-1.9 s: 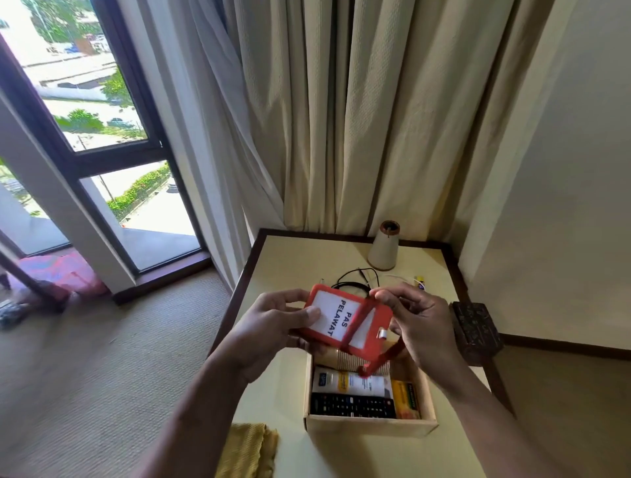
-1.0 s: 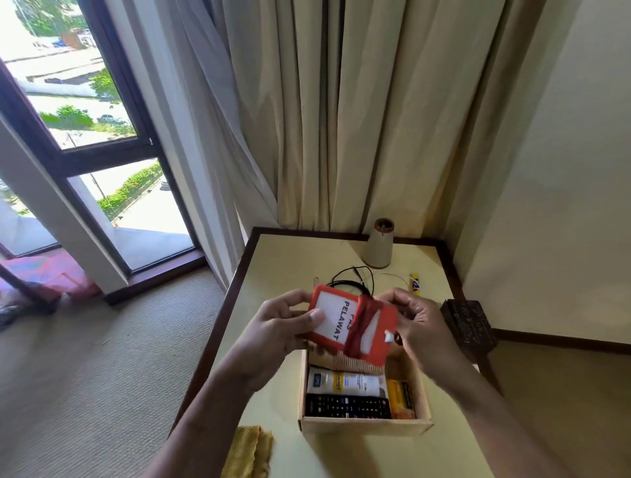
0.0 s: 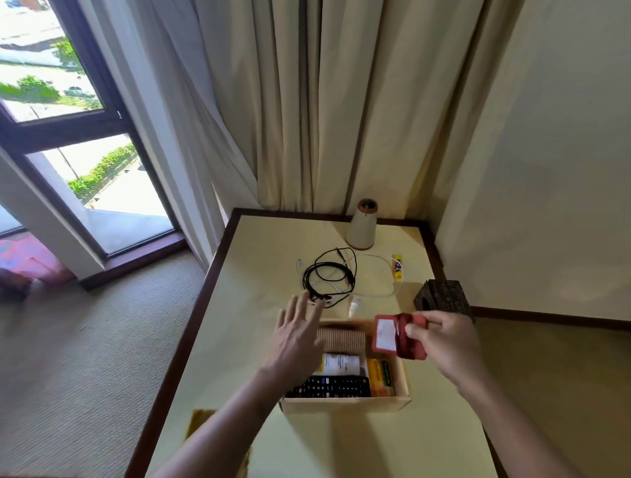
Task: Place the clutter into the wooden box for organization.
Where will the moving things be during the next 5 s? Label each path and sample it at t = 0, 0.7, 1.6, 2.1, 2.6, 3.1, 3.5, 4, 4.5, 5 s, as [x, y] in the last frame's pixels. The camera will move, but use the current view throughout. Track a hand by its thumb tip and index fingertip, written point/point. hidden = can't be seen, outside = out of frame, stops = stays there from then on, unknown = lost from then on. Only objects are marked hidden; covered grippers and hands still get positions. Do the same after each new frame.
red visitor pass with lanyard: [399, 336] [375, 340] [383, 337] stops
small white bottle: [355, 306] [355, 306] [355, 306] [355, 306] [358, 294] [360, 281] [347, 314] [373, 341] [380, 337] [381, 335]
yellow glue stick: [397, 267] [397, 267] [397, 267] [397, 267] [398, 266] [401, 239] [392, 319] [393, 342] [390, 353] [386, 358]
left hand: [320, 338]/[323, 296] [298, 351]/[287, 314] [296, 355]/[290, 315] [341, 297]/[342, 292] [360, 301]/[355, 301] [358, 284]/[356, 286] [339, 312]/[343, 302] [369, 337]/[372, 328] [371, 333]/[377, 330] [369, 338]/[370, 341]
right hand: [411, 331]/[410, 318] [382, 341]/[381, 338] [385, 336]/[391, 335] [392, 299]/[401, 302] [402, 261]/[404, 262] [400, 239]/[407, 240] [393, 316]/[398, 302] [390, 345]/[395, 338] [394, 354]/[391, 350] [388, 356]/[380, 340]

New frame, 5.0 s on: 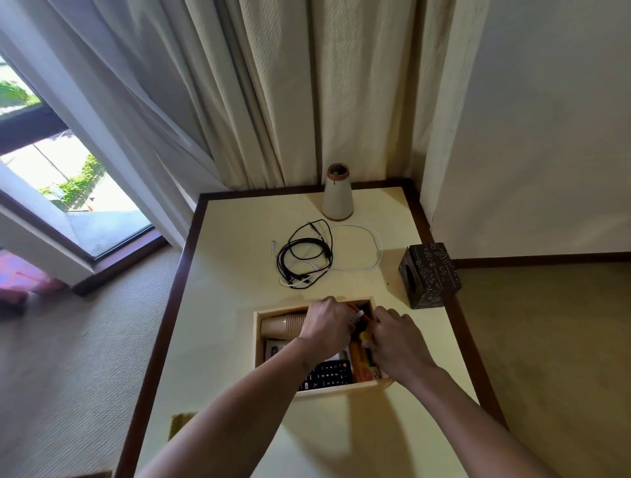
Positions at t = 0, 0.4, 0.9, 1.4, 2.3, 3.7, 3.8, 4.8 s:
white cable: [339, 249] [339, 249] [339, 249] [340, 250] [291, 165] [319, 193] [326, 209] [312, 351]
left hand: [345, 320]/[346, 323] [349, 318]/[347, 321] [271, 305]/[266, 291] [271, 307]/[273, 316] [296, 221]/[295, 218] [308, 245]/[296, 222] [254, 253]/[261, 237] [262, 402]/[271, 391]
right hand: [367, 336]/[357, 320] [370, 343]/[361, 335] [363, 278]/[360, 281] [339, 273]/[339, 266] [312, 135]/[313, 136] [320, 103]/[312, 119] [352, 118]/[344, 130] [321, 307]/[305, 327]

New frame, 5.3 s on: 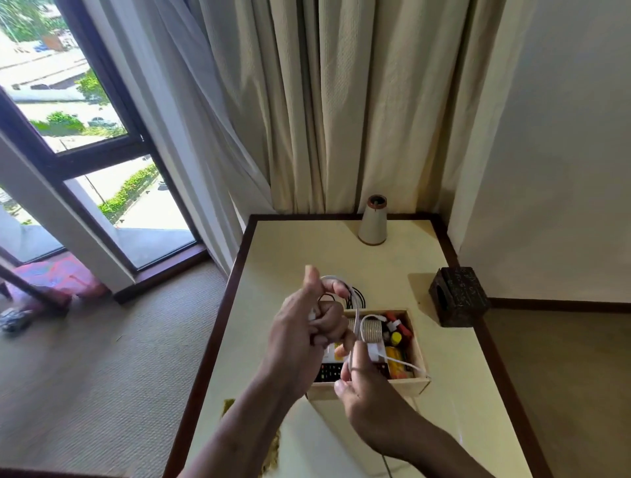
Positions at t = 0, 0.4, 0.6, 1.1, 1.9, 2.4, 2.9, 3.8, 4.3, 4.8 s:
white cable: [356, 320] [364, 327] [357, 337] [354, 319] [349, 330] [334, 261] [343, 309] [336, 289] [337, 276] [334, 278]
left hand: [322, 274]/[351, 298] [364, 302]/[362, 308] [353, 327]/[352, 335] [345, 302]/[356, 313] [353, 313]/[362, 337] [328, 238]/[346, 236] [351, 286]/[356, 310] [337, 290]/[329, 305] [319, 251]/[341, 268] [322, 256]/[336, 271]
right hand: [335, 377]/[336, 368] [336, 385]/[333, 391] [360, 358]/[357, 371] [379, 306]/[367, 314] [371, 315]/[372, 306] [356, 305]/[343, 298] [375, 286]/[373, 276] [374, 317]/[349, 301] [365, 294]/[350, 277] [348, 316]/[342, 299]

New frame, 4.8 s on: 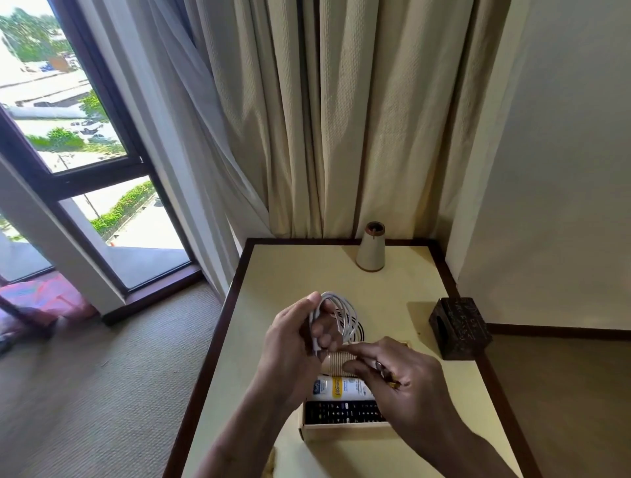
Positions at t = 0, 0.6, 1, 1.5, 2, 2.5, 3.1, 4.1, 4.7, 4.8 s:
white cable: [334, 319] [352, 334] [359, 339] [367, 341] [366, 339] [373, 356] [407, 392] [400, 406] stops
left hand: [322, 295]/[336, 313] [338, 302]/[346, 327] [348, 310]/[358, 329] [354, 317]/[361, 336] [349, 307]/[360, 320] [358, 328]/[367, 344] [334, 376]/[332, 359] [311, 394]/[297, 352] [318, 339]/[308, 342] [320, 338]/[315, 348]
right hand: [350, 362]/[342, 343] [344, 355]/[380, 319] [357, 347]/[373, 317] [362, 338]/[374, 314] [399, 343]/[393, 322] [386, 359]/[379, 356] [418, 379]/[417, 380] [424, 403]/[419, 408] [390, 362]/[389, 368] [377, 336]/[375, 343]

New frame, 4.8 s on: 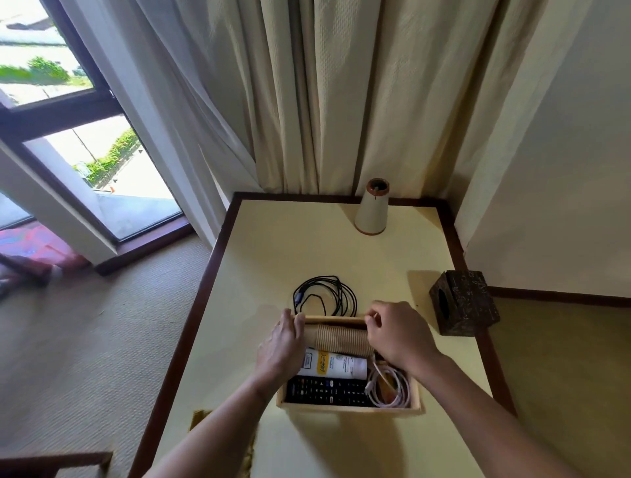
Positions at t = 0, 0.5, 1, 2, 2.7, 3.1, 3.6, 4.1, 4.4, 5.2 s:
black cable: [324, 298] [308, 298] [315, 283] [343, 258] [285, 222] [295, 328] [252, 360] [198, 164] hidden hidden
left hand: [305, 313]/[300, 322] [301, 314]/[299, 324] [301, 313]/[297, 322] [319, 227]/[330, 272] [339, 217]/[347, 235] [331, 258]/[329, 295] [294, 225]/[299, 268] [211, 78]/[272, 123] [327, 235]/[315, 263] [372, 253]/[357, 271]
right hand: [369, 315]/[366, 322] [312, 294]/[294, 296] [334, 274]/[331, 269] [404, 217]/[404, 225] [329, 295]/[318, 307] [375, 276]/[358, 255] [348, 258]/[324, 250] [287, 312]/[263, 321] [350, 289]/[336, 331] [311, 337]/[298, 358]

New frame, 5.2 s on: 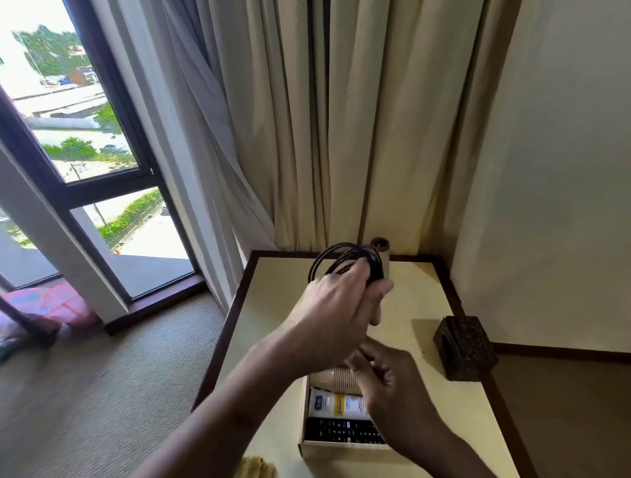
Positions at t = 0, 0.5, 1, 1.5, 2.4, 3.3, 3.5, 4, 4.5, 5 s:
black cable: [346, 269] [366, 335] [342, 326] [365, 340] [364, 343] [364, 341] [343, 328] [342, 325] [345, 327] [368, 335]
left hand: [385, 280]/[374, 296] [370, 310]/[371, 340] [359, 319]/[344, 345] [357, 282]/[353, 329] [356, 306]/[357, 336] [355, 303]/[349, 332] [332, 291]/[322, 317] [330, 287]/[325, 316] [336, 290]/[326, 319] [361, 296]/[355, 324]
right hand: [342, 349]/[333, 365] [394, 307]/[383, 323] [381, 321]/[376, 329] [393, 298]/[382, 323] [388, 303]/[359, 305] [374, 297]/[354, 305] [377, 332]/[360, 336] [375, 333]/[371, 325] [361, 334]/[373, 315] [373, 320]/[382, 323]

